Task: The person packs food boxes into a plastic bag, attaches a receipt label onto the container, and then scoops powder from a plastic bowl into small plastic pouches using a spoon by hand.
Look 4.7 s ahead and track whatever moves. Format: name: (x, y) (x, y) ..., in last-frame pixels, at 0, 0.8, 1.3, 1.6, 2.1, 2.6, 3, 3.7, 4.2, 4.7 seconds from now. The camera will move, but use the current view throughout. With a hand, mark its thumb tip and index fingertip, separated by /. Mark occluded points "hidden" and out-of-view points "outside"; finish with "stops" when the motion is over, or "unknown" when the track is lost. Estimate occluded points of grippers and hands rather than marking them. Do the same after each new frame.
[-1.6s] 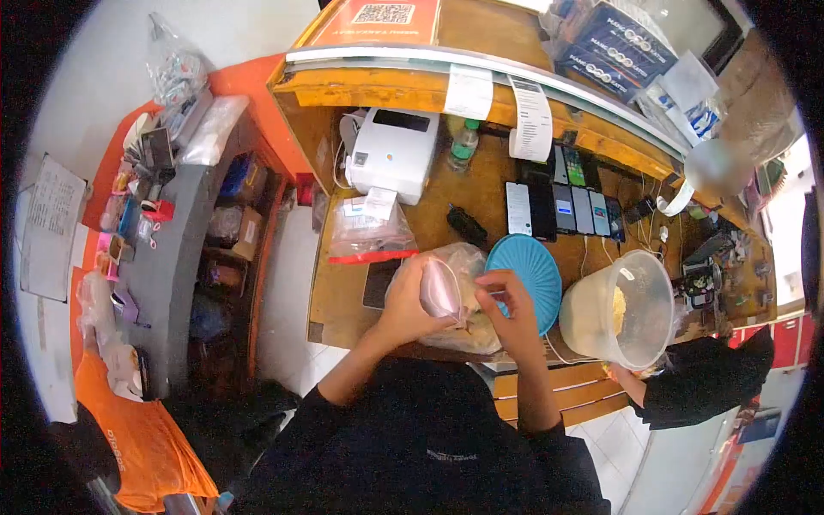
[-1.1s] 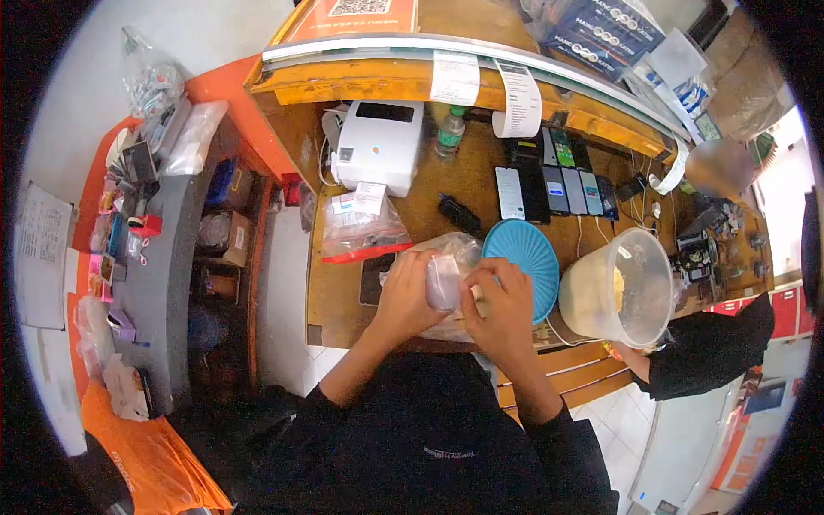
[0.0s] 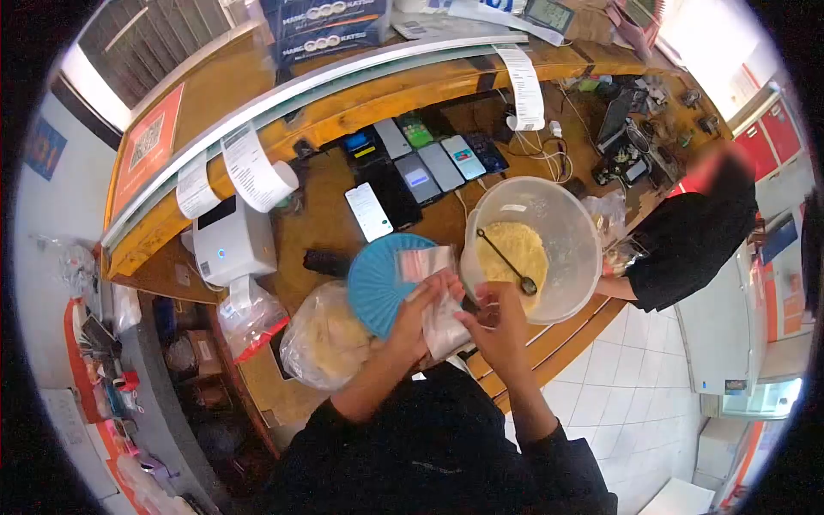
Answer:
single small clear plastic pouch: (445, 324) (535, 307) (531, 309) (530, 314) (548, 278) (500, 289) (417, 298) (424, 318) (431, 309) (536, 247)
long black spoon: (507, 261) (507, 261) (507, 261) (507, 261) (507, 261) (507, 261) (507, 261) (497, 242) (553, 236) (605, 232)
left hand: (441, 282)/(449, 271) (526, 300)/(520, 293) (544, 301)/(537, 296) (546, 307)/(542, 300) (552, 308)/(546, 306) (515, 296)/(523, 261) (437, 301)/(420, 270) (400, 288)/(431, 268) (418, 279)/(437, 258) (554, 264)/(541, 213)
right hand: (466, 308)/(477, 292) (554, 297)/(570, 287) (552, 301)/(545, 297) (554, 300)/(551, 300) (558, 290)/(572, 284) (538, 278)/(540, 220) (493, 244)/(501, 240) (501, 251)/(497, 240) (563, 224)/(565, 220) (627, 227)/(625, 227)

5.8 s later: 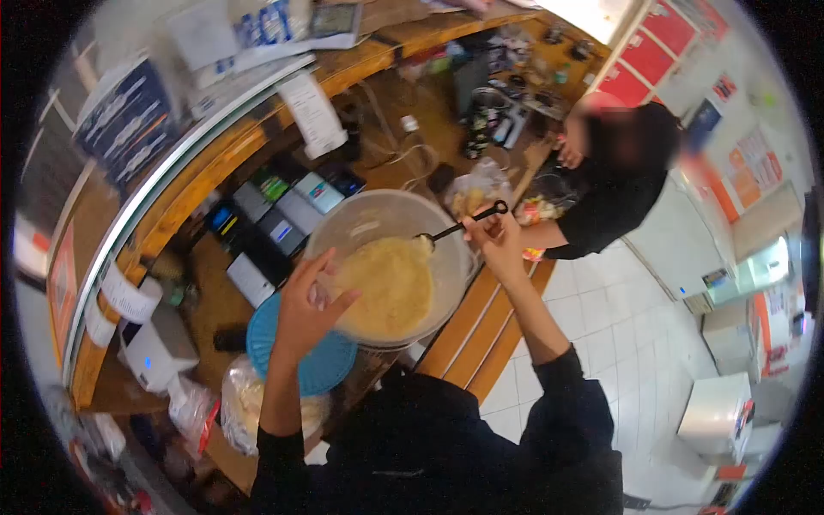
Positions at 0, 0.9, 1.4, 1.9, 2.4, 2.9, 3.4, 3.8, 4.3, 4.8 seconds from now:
single small clear plastic pouch: (328, 291) (322, 346) (320, 347) (322, 344) (322, 343) (324, 345) (324, 346) (325, 345) (368, 253) (387, 244)
long black spoon: (458, 227) (373, 278) (357, 290) (347, 285) (373, 246) (377, 265) (377, 286) (436, 220) (460, 202) (427, 246)
left hand: (352, 295)/(330, 250) (342, 352)/(335, 314) (340, 352)/(334, 313) (341, 353)/(335, 314) (343, 356)/(337, 313) (345, 355)/(335, 311) (345, 351)/(334, 310) (346, 354)/(335, 312) (394, 270)/(363, 231) (410, 251)/(381, 224)
right hand: (463, 225)/(471, 223) (374, 281)/(377, 276) (366, 299)/(364, 298) (355, 291)/(351, 290) (383, 254)/(382, 251) (380, 258)/(378, 259) (376, 288)/(374, 288) (466, 199)/(467, 198) (504, 183)/(506, 180) (435, 259)/(435, 241)

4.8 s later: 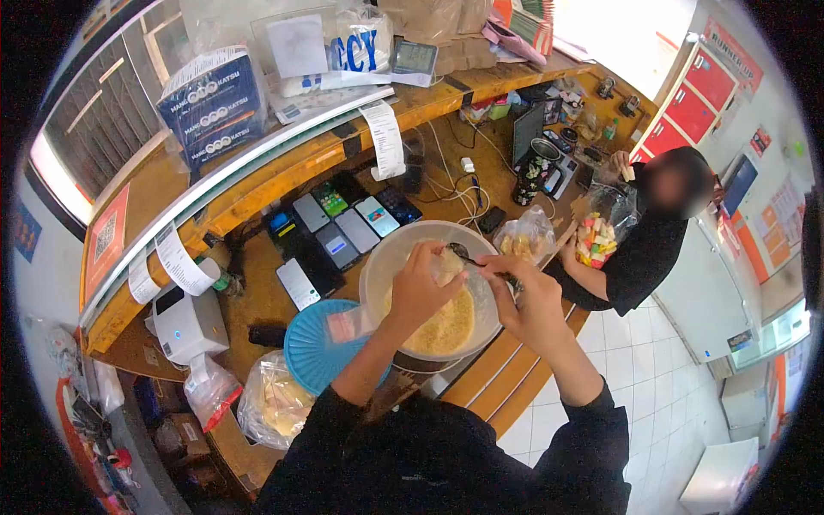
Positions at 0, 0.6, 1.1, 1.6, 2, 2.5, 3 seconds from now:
single small clear plastic pouch: (445, 267) (435, 264) (428, 265) (434, 283) (434, 285) (437, 285) (438, 292)
long black spoon: (487, 267) (475, 279) (447, 298) (428, 311) stops
left hand: (465, 276)/(443, 249) (455, 270)/(432, 242) (444, 266)/(422, 243) (422, 278)/(419, 264) (421, 287)/(417, 277) (420, 287)/(418, 276) (430, 301)/(428, 284)
right hand: (492, 279)/(495, 263) (487, 297)/(484, 289) (440, 281)/(450, 263) (457, 286)/(456, 278) (446, 307)/(451, 269) (446, 291)/(461, 267) (453, 293)/(454, 290)

